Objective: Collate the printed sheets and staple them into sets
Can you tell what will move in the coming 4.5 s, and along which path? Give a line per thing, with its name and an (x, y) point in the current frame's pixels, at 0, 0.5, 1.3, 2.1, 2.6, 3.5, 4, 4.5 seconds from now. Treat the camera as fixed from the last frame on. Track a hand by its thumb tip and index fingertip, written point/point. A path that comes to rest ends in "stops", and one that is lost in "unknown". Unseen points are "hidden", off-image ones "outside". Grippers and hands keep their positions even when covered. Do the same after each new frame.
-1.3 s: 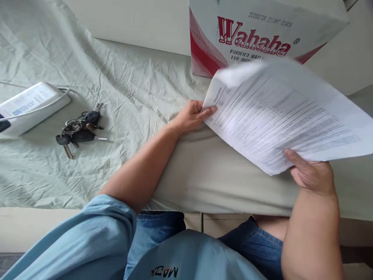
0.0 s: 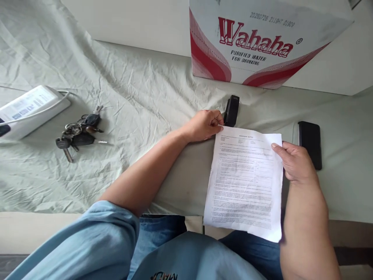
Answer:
stack of printed sheets: (245, 182) (247, 179) (250, 176) (250, 161) (247, 160) (249, 163) (250, 160) (248, 163)
left hand: (219, 130)/(219, 127) (218, 122)/(228, 114) (225, 105)/(219, 124) (229, 110)/(209, 124) (231, 113)/(211, 124) (232, 114)/(208, 125) (231, 112)/(206, 124) (231, 112)/(209, 126)
right hand: (266, 144)/(274, 152) (268, 141)/(273, 149) (279, 142)/(278, 141) (286, 133)/(290, 133) unknown

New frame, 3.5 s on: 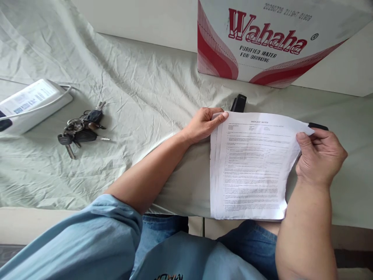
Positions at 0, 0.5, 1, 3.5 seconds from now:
stack of printed sheets: (253, 164) (255, 162) (252, 164) (292, 116)
right hand: (293, 131)/(304, 131) (299, 129)/(307, 133) (292, 132)/(301, 132) (287, 160)/(301, 143)

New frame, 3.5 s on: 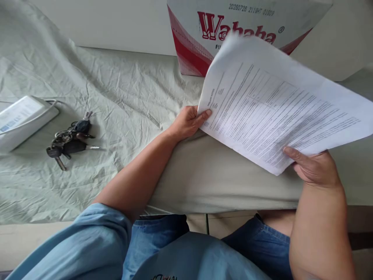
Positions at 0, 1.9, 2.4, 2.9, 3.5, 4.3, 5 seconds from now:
stack of printed sheets: (275, 106) (242, 170) (243, 168) (244, 162) (246, 155) (247, 144) (252, 143)

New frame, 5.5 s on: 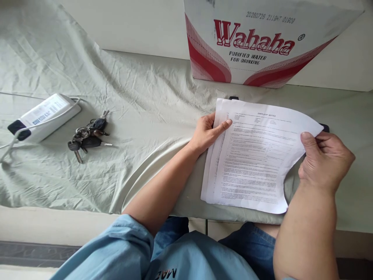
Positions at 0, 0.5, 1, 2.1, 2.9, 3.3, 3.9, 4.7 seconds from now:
stack of printed sheets: (254, 154) (254, 155) (250, 147) (296, 123) (298, 142) (281, 117) (256, 180) (258, 174)
left hand: (239, 120)/(230, 125) (243, 129)/(229, 132) (234, 118)/(228, 121) (223, 123)/(218, 122) (230, 135)/(221, 127) (228, 115)/(217, 122) (241, 145)/(219, 146) (222, 126)/(224, 127)
right hand: (298, 133)/(307, 133) (295, 131)/(303, 134) (291, 134)/(295, 130) (290, 155)/(312, 137) (291, 155)/(310, 139) (286, 158)/(291, 142) (288, 160)/(282, 152) (275, 152)/(280, 155)

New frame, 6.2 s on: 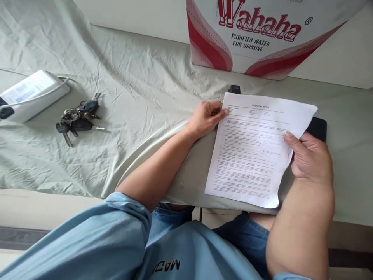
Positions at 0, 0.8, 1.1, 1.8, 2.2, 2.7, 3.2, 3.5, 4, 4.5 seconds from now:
stack of printed sheets: (253, 149) (257, 147) (257, 148) (259, 147) (253, 142) (254, 139) (258, 138) (258, 139) (256, 141) (253, 140)
left hand: (239, 109)/(213, 119) (225, 89)/(229, 104) (228, 91)/(229, 107) (239, 103)/(225, 117) (232, 97)/(226, 114) (233, 95)/(225, 116) (235, 96)/(227, 114) (235, 96)/(225, 115) (237, 104)/(227, 117) (237, 102)/(226, 116)
right hand: (280, 132)/(284, 133) (295, 137)/(299, 138) (294, 135)/(298, 131) (303, 133)/(317, 131) (298, 132)/(305, 131) (299, 129)/(307, 130) (302, 132)/(312, 132) (300, 131)/(311, 132) (301, 128)/(310, 130) (298, 128)/(306, 128)

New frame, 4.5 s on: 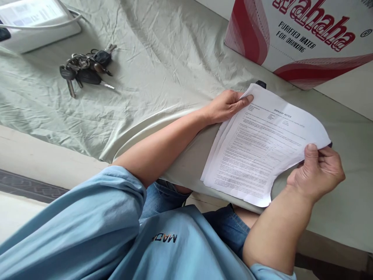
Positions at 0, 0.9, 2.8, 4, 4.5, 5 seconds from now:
stack of printed sheets: (261, 143) (273, 102) (309, 127) (250, 166) stops
left hand: (261, 100)/(241, 112) (244, 64)/(247, 83) (249, 107)/(239, 107) (245, 127)/(225, 123) (242, 129)/(230, 128) (234, 115)/(238, 108)
right hand: (308, 143)/(314, 145) (293, 156)/(296, 147) (300, 160)/(318, 146) (280, 156)/(280, 158) (281, 153)/(281, 158) (278, 154)/(278, 161)

